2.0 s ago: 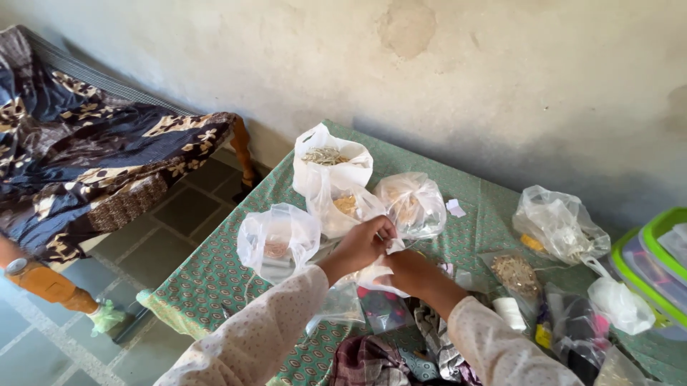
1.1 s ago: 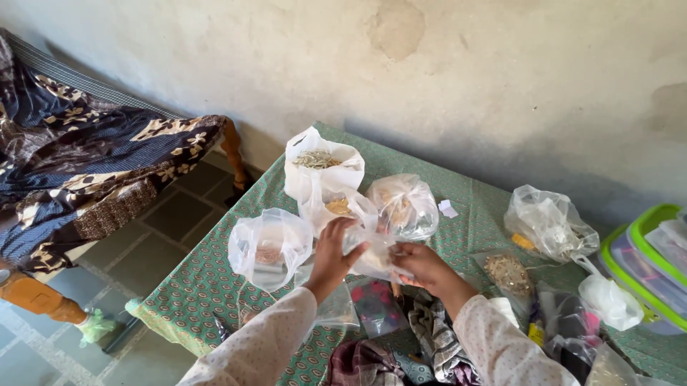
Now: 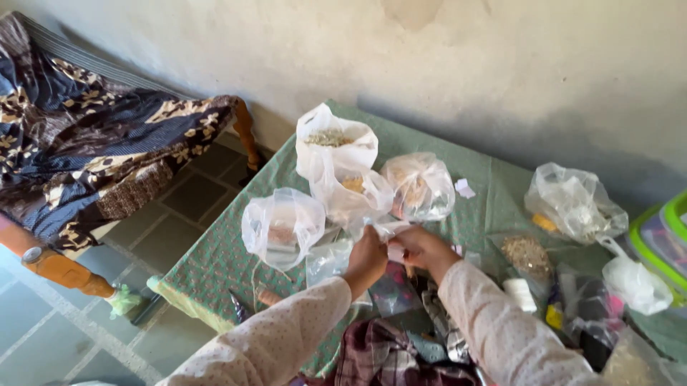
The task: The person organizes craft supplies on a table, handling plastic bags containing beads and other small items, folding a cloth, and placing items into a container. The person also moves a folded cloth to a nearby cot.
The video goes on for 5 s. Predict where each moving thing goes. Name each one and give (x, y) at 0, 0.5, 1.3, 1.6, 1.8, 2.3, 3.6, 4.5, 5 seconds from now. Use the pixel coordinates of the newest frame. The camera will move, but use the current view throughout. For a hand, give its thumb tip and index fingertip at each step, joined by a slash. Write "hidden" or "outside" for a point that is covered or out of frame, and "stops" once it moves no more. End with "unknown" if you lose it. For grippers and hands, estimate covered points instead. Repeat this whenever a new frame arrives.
small clear bag of cream beads: (384, 238) (376, 229) (388, 248) (396, 246) (401, 260) (397, 264) (392, 253) (383, 261) (379, 265)
left hand: (384, 244)/(371, 238) (392, 244)/(385, 243) (363, 230)/(355, 230) (387, 254)/(383, 203) (386, 271)/(391, 241) (393, 274)/(388, 245) (373, 236)/(381, 224) (373, 262)/(372, 255) (369, 258)/(375, 247)
right hand: (383, 234)/(382, 232) (391, 236)/(388, 234) (387, 240)/(396, 251) (400, 240)/(397, 241) (415, 251)/(413, 251) (411, 226)/(442, 189) (415, 234)/(410, 232) (400, 254)/(401, 238) (392, 258)/(390, 244)

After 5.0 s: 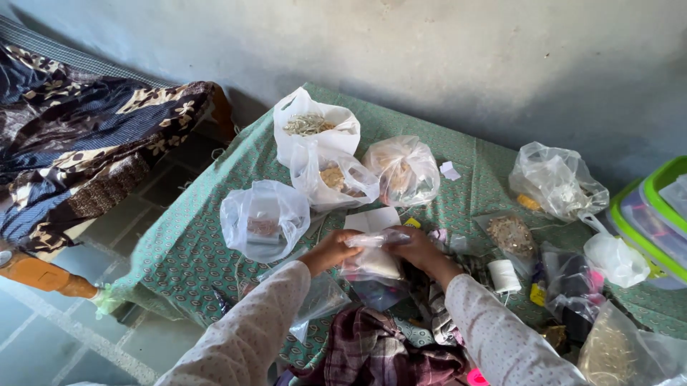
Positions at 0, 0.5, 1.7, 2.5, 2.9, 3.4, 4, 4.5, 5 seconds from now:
small clear bag of cream beads: (372, 257) (374, 249) (304, 216) hidden hidden hidden hidden hidden hidden
clear zip pouch with a few gold pieces: (320, 298) (320, 298) (320, 298) (320, 298) (320, 298) (320, 298) (348, 272) (362, 256) (372, 257)
translucent white carry bag of packets: (265, 220) (265, 220) (275, 215) (296, 216) (286, 226) (275, 225) (276, 219) stops
left hand: (362, 250)/(368, 239) (350, 242)/(366, 238) (255, 208)/(234, 191) (257, 206)/(268, 195) (254, 202)/(259, 202) (258, 225)/(254, 204) (304, 258)/(299, 248) (335, 259)/(306, 225) (352, 250)/(339, 225)
right hand: (386, 249)/(383, 235) (398, 247)/(385, 236) (292, 205)/(295, 198) (276, 226)/(272, 212) (282, 233)/(272, 229) (322, 281)/(340, 268) (368, 266)/(367, 263) (384, 257)/(383, 256) (388, 246)/(387, 244)

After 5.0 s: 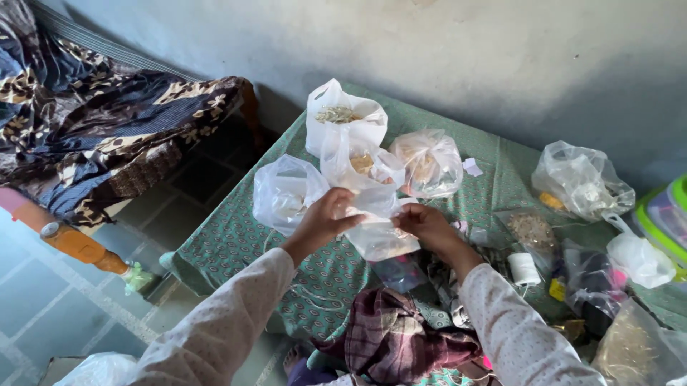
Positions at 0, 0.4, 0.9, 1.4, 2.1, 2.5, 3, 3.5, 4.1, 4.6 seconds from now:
clear zip pouch with a few gold pieces: (380, 227) (387, 227) (447, 239) (647, 310) outside (644, 335) (681, 336) (653, 343) (664, 364) (662, 371)
large clear bag of gold beads: (639, 348) (639, 348) (639, 348) (639, 348) outside outside outside (682, 337) outside outside
left hand: (362, 219)/(350, 197) (390, 191)/(384, 185) (465, 219)/(467, 208) (593, 233)/(579, 227) (652, 297)/(671, 285) (615, 265)/(620, 247) (602, 320)/(618, 278) (606, 292)/(609, 286) (636, 264)/(645, 276) (640, 288)/(653, 241)
right hand: (395, 222)/(394, 220) (405, 223)/(405, 221) (449, 245)/(462, 225) (647, 318)/(657, 324) outside outside/(668, 298) outside (674, 369)/(652, 333) outside outside

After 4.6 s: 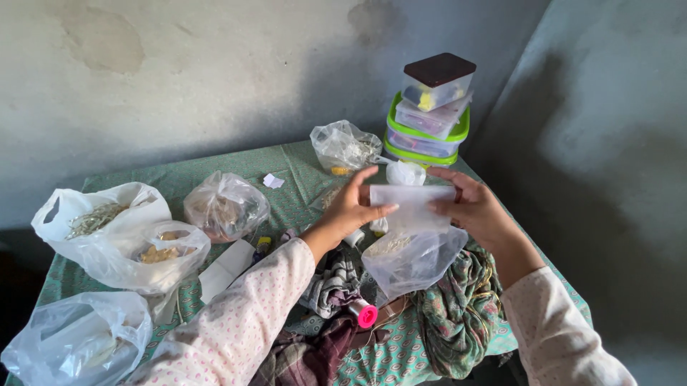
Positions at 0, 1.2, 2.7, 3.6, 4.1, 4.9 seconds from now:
large clear bag of gold beads: (411, 227) (407, 249) (396, 235) (385, 223) (371, 215) (323, 234)
left hand: (392, 208)/(381, 171) (396, 245)/(393, 235) (384, 219)/(379, 216) (341, 250)/(331, 217) (336, 215)/(342, 218) (293, 235)/(289, 223)
right hand: (432, 208)/(429, 175) (443, 245)/(437, 239) (426, 234)/(413, 222) (396, 231)/(404, 214) (388, 238)/(384, 209) (349, 238)/(344, 226)

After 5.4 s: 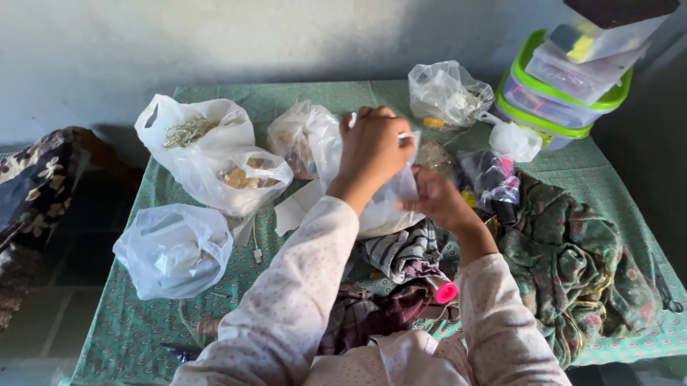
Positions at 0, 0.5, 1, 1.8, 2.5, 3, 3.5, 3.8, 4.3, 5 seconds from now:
large clear bag of gold beads: (376, 188) (377, 180) (377, 173) (387, 198) (378, 234) (379, 234) (378, 225) (372, 219) (373, 210) (302, 197)
left hand: (413, 142)/(404, 140) (394, 111)/(378, 117) (354, 132)/(292, 94) (352, 174)/(361, 163) (334, 206)/(339, 203) (358, 225)/(359, 195) (359, 210)/(368, 193) (355, 230)/(360, 225) (351, 235)/(362, 217) (262, 185)/(254, 167)
right hand: (396, 200)/(397, 182) (399, 212)/(407, 196) (402, 178)/(400, 178) (416, 175)/(413, 166) (388, 211)/(386, 188) (389, 209)/(384, 192) (394, 210)/(389, 203) (389, 221)/(385, 216) (392, 230)/(392, 217) (319, 198)/(316, 174)

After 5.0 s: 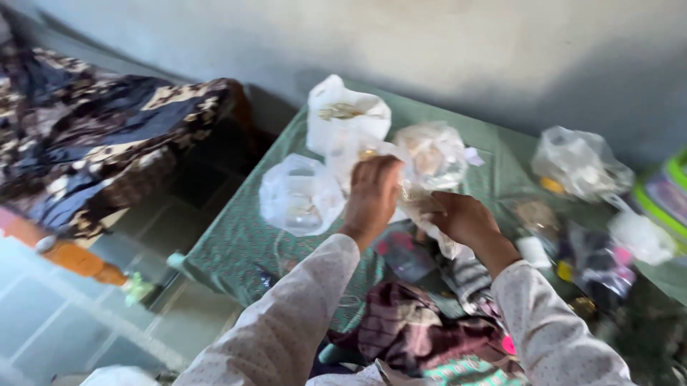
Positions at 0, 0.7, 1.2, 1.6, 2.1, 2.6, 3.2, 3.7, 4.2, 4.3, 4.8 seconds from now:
large clear bag of gold beads: (421, 209) (287, 197) hidden hidden hidden hidden hidden hidden hidden hidden hidden
translucent white carry bag of packets: (302, 195) (292, 200) (286, 195) (292, 197) (285, 187) (306, 196) (296, 193) stops
small clear bag of pink and blue items: (404, 254) (404, 254) (404, 254) (404, 254) (404, 254) (404, 254) (416, 239) (405, 242) (403, 251) stops
left hand: (399, 184)/(403, 166) (265, 180)/(255, 170) (299, 202)/(291, 194) (308, 214)/(305, 205) (308, 203)/(306, 191) (302, 167)/(302, 166) (399, 244)/(405, 197) (409, 231)/(410, 217) (404, 225)/(402, 226) stops
right hand: (430, 217)/(435, 196) (293, 203)/(283, 200) (299, 196)/(294, 187) (321, 201)/(328, 203) (326, 196)/(325, 193) (415, 211)/(419, 199) (430, 228)/(431, 225) (429, 222)/(427, 215) (422, 253)/(422, 235) (421, 263)/(420, 251) (413, 261)/(411, 253)

